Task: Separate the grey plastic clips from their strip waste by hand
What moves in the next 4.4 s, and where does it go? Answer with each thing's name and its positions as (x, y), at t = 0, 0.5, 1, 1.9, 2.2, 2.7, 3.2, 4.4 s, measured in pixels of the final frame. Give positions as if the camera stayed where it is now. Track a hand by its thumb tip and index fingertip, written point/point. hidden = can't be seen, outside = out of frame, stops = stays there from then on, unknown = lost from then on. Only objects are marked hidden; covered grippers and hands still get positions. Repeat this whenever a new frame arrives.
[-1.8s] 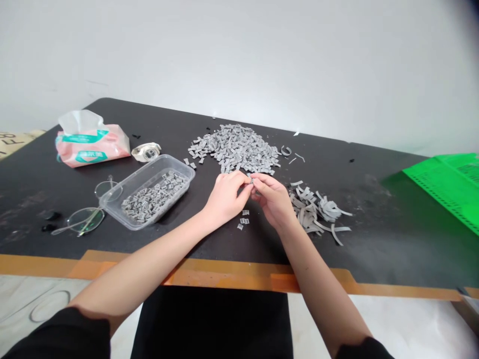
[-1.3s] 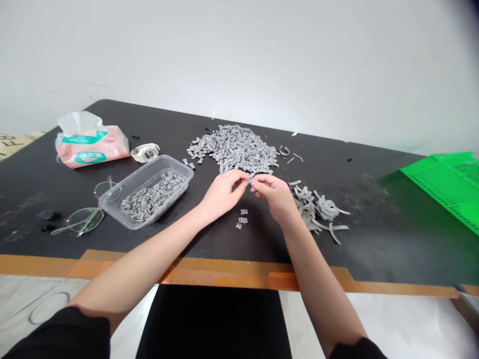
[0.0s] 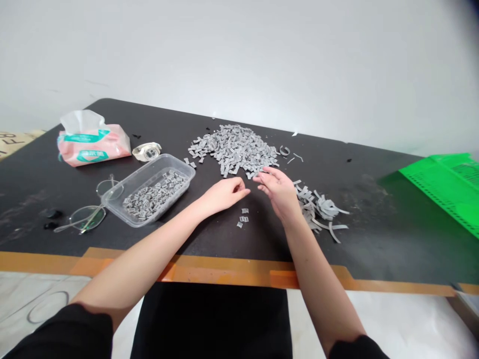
short grey strip: hidden (275, 198) (253, 190) (251, 188) (250, 182) (251, 187) (254, 181) (253, 176)
small grey plastic clip: hidden (244, 211) (245, 195) (248, 188) (247, 182) (248, 184) (252, 181) (252, 176)
left hand: (250, 192)/(243, 196) (244, 211)/(244, 211) (248, 195)/(246, 200) (254, 189)/(248, 188) (250, 187)/(248, 183) (251, 184)/(248, 182) (251, 183)/(252, 178) (253, 182)/(250, 174)
right hand: (258, 175)/(261, 171) (275, 193)/(282, 196) (253, 192)/(258, 193) (249, 189)/(251, 190) (249, 185)/(252, 188) (247, 183)/(249, 189) (251, 179)/(253, 186) (257, 178)/(256, 176)

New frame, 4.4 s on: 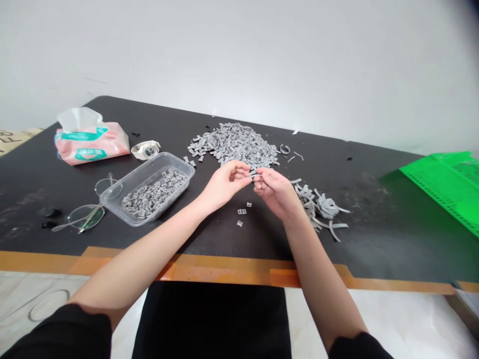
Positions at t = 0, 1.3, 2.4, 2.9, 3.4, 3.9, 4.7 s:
short grey strip: (254, 175) (249, 183) (252, 184) (249, 178) stops
left hand: (253, 181)/(250, 172) (248, 188)/(255, 181) (248, 186)/(252, 183) (245, 175)/(243, 170) (250, 183)/(249, 173) (245, 183)/(241, 178) (247, 178)/(246, 179)
right hand: (258, 177)/(256, 174) (247, 185)/(248, 181) (254, 182)/(254, 179) (250, 181)/(249, 181) (249, 182)/(254, 180) (252, 180)/(254, 182) (251, 180)/(251, 179)

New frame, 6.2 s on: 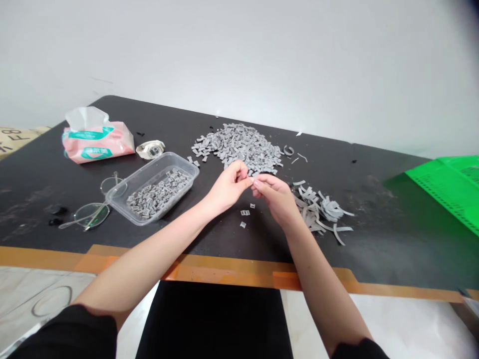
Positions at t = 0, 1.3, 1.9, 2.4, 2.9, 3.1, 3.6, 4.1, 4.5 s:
short grey strip: (253, 181) (256, 178) (254, 179) (258, 183) (267, 182) (271, 184) hidden hidden hidden
small grey plastic clip: hidden (256, 178) (254, 179) (257, 183) (267, 182) (271, 184) hidden hidden hidden
small grey plastic clip: (252, 205) (252, 205) (252, 205) (252, 205) (252, 205) (252, 207) (251, 197) (250, 186) (251, 187)
short grey strip: hidden hidden hidden hidden hidden hidden (289, 186) (260, 184) (254, 188)
left hand: (252, 180)/(242, 179) (254, 179)/(252, 184) (253, 183)/(256, 179) (250, 187)/(246, 189) (252, 206)/(253, 204) (251, 206)/(251, 207) (251, 203)/(248, 206) (249, 185)/(249, 188) (251, 184)/(249, 186)
right hand: (253, 183)/(251, 181) (258, 179)/(257, 176) (258, 180)/(257, 183) (260, 182)/(262, 184) (271, 183)/(269, 177) (265, 186)/(261, 181) (295, 186)/(290, 186) (262, 187)/(259, 180) (255, 191)/(252, 188)

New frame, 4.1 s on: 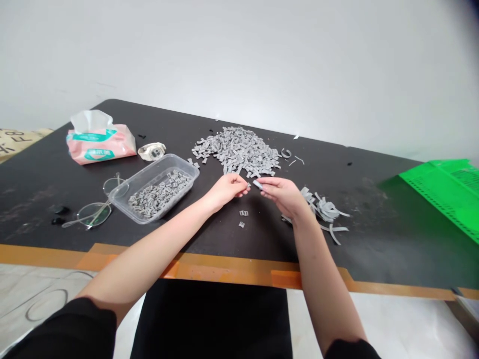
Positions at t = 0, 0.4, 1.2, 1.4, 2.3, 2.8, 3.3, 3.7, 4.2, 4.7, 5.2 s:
small grey plastic clip: (249, 186) (250, 187) (253, 183) (253, 180) (255, 185) (254, 186) (251, 178) (254, 177) (259, 186) (259, 188) (255, 182)
left hand: (248, 186)/(248, 189) (250, 185)/(247, 186) (253, 183)/(255, 182) (254, 182)/(255, 181) (256, 188)/(255, 187) (252, 189)/(252, 190) (253, 185)/(252, 186) (257, 182)/(254, 181) (260, 187)/(259, 186) (260, 189)/(260, 190) (259, 188)/(259, 191)
right hand: (260, 187)/(257, 181) (253, 192)/(251, 189) (254, 187)/(253, 192) (255, 185)/(254, 190) (256, 188)/(255, 193) (252, 188)/(258, 197) (256, 181)/(256, 178) (260, 180)/(257, 175) (259, 184)/(258, 188) (255, 191)/(259, 194) (253, 183)/(257, 181)

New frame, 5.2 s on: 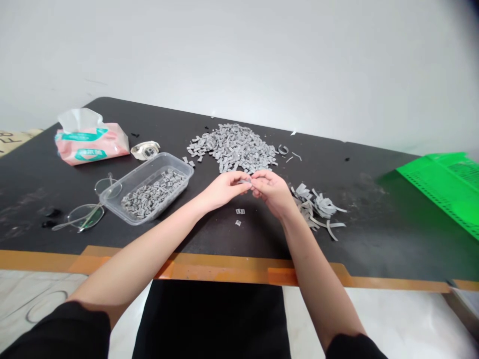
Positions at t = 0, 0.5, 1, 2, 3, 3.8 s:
left hand: (254, 186)/(254, 189) (249, 174)/(247, 178) (252, 181)/(252, 181) (251, 181)/(250, 178) (251, 181)/(248, 185) (252, 181)/(247, 188)

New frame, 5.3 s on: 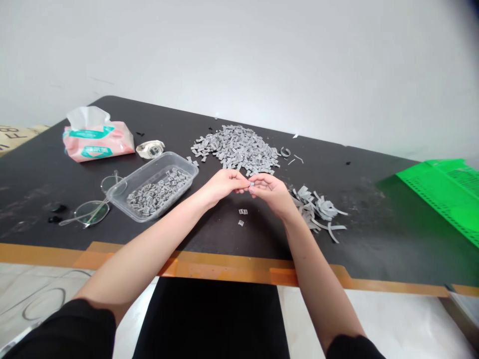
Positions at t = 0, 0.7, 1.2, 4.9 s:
left hand: (251, 186)/(247, 188) (247, 192)/(246, 192) (244, 213)/(242, 212) (242, 204)/(249, 202)
right hand: (247, 189)/(249, 182) (252, 183)/(258, 168) (285, 199)/(285, 202) (294, 221)/(298, 212)

